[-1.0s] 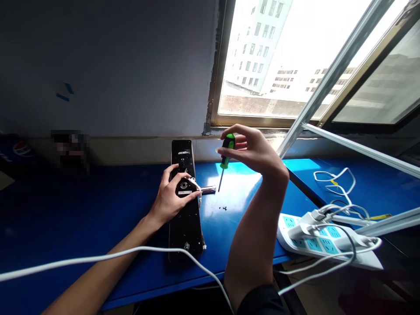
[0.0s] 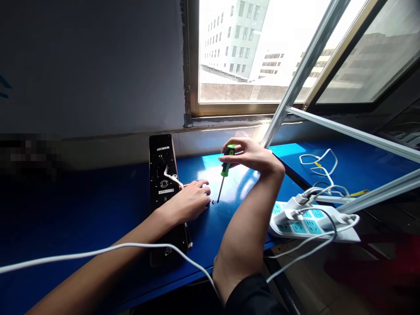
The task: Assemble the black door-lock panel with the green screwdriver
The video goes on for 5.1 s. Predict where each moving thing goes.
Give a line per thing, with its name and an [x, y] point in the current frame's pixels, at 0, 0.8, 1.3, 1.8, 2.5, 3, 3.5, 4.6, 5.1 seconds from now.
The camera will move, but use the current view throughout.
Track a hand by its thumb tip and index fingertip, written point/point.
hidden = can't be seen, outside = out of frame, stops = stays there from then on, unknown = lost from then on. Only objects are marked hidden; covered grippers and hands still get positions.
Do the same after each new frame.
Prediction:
green and black screwdriver: [226, 168] [222, 161] [173, 151] [168, 154] [172, 156] [161, 159] [151, 162] [154, 165] [194, 176]
small black screw: hidden hidden [166, 193] [162, 196] [165, 197] [161, 202] [163, 204] [166, 206] [174, 221]
left hand: [206, 204]/[208, 208] [202, 200]/[207, 195] [165, 204]/[165, 194] [164, 200]/[166, 197] [168, 204]/[161, 204] [168, 205]/[158, 207] [167, 204]/[159, 206] [172, 205]/[165, 209] [184, 222]/[178, 185]
right hand: [218, 161]/[222, 156] [215, 153]/[221, 147] [168, 139]/[179, 128] [164, 147]/[173, 130] [172, 153]/[175, 133] [156, 159]/[162, 137] [137, 162]/[147, 143] [142, 173]/[137, 127] [186, 181]/[192, 144]

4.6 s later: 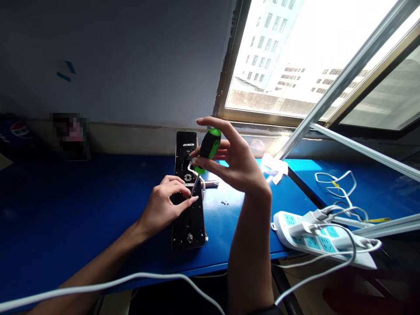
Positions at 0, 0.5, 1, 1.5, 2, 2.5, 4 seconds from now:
green and black screwdriver: [205, 157] [234, 172] [221, 186] [219, 197] [216, 215] [221, 210] [224, 203]
small black screw: [191, 197] [213, 208] [209, 212] [204, 220] [199, 228] [206, 226] [215, 221]
left hand: [197, 197]/[190, 199] [205, 215]/[202, 179] [205, 203]/[198, 173] [205, 203]/[198, 175] [205, 206]/[199, 178] [206, 218]/[202, 180] [206, 215]/[204, 192]
right hand: [195, 162]/[197, 122] [225, 176]/[238, 143] [210, 200]/[219, 166] [207, 214]/[208, 183] [217, 222]/[212, 207] [222, 222]/[215, 195] [233, 209]/[224, 185]

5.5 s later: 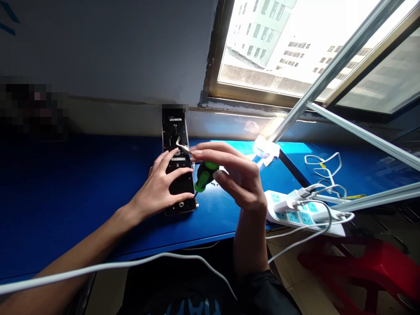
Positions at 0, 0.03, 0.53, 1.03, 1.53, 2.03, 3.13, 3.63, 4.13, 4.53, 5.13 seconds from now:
green and black screwdriver: [203, 179] [204, 179] [204, 181] [200, 174] [228, 156] [228, 144] [207, 140] [199, 143] [196, 145] [198, 146] [199, 145]
small black screw: hidden hidden hidden hidden [222, 182] [201, 174] [180, 173] [183, 170] stops
right hand: [213, 180]/[194, 157] [213, 180]/[193, 158] [210, 186]/[194, 165] [197, 189]/[190, 158] [226, 158]/[225, 136] [225, 143]/[238, 110] [201, 145]/[221, 103] [197, 152]/[199, 116] [204, 145]/[199, 115] [208, 144]/[202, 119] [214, 139]/[203, 114]

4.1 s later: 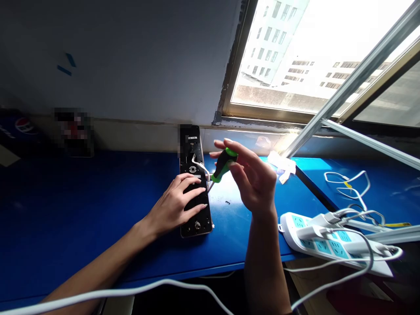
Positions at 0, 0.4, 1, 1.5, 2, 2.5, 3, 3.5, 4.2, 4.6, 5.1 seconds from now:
right hand: [227, 168]/[225, 143] [232, 168]/[229, 146] [238, 164]/[230, 142] [233, 163]/[230, 141] [227, 170]/[230, 148] [230, 167]/[225, 146] [235, 163]/[223, 141] [229, 164]/[222, 141] [233, 162]/[222, 143] [234, 163]/[221, 143] [221, 168]/[227, 136]

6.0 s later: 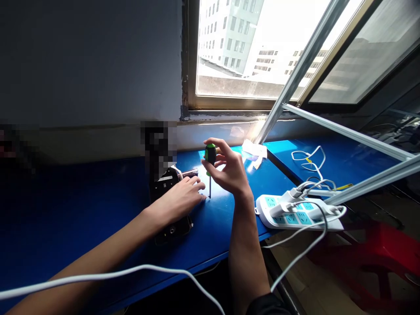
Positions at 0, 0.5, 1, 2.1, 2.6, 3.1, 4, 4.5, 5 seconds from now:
green and black screwdriver: [210, 164] [214, 163] [205, 157] [155, 169] [144, 171] [131, 179] [125, 184] [124, 184] [119, 181]
small black screw: [210, 197] [212, 197] [176, 195] [140, 207] [138, 207] [112, 208] [106, 215] [104, 215] [102, 216]
left hand: [198, 196]/[206, 201] [199, 196]/[207, 198] [179, 199]/[184, 197] [158, 211]/[155, 210] [160, 206]/[155, 206] [158, 214]/[155, 203] [161, 213]/[150, 202] [161, 214]/[150, 205] [160, 213]/[149, 205]
right hand: [205, 162]/[204, 145] [209, 159]/[209, 139] [202, 152]/[220, 125] [152, 173]/[160, 139] [140, 183]/[143, 140] [130, 190]/[117, 152] [130, 180]/[110, 158] [140, 174]/[115, 155] [141, 174]/[107, 149]

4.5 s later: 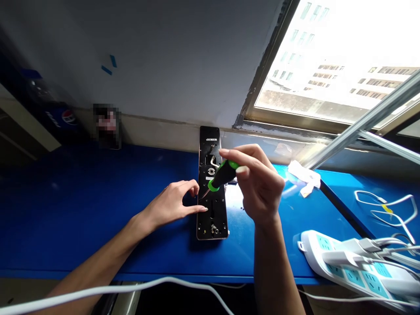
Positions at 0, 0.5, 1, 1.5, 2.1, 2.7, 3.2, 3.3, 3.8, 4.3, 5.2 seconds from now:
green and black screwdriver: [219, 178] [217, 174] [219, 182] [219, 177] [221, 182] [213, 178] [212, 181] [216, 179] [222, 173] [266, 176] [280, 173]
left hand: [207, 209]/[197, 197] [207, 208]/[197, 197] [208, 209]/[198, 199] [208, 210]/[198, 199] [208, 210]/[198, 199] [208, 209]/[199, 198] [208, 209]/[199, 197] [208, 209]/[198, 197] [208, 210]/[198, 195] [236, 201]/[241, 204] [246, 212]/[240, 209]
right hand: [229, 172]/[223, 152] [229, 173]/[223, 147] [221, 180]/[222, 158] [235, 173]/[224, 149] [221, 179]/[218, 157] [222, 174]/[209, 147] [212, 180]/[206, 156] [205, 182]/[207, 158] [212, 174]/[219, 148] [261, 169]/[262, 153] [278, 162]/[289, 147]

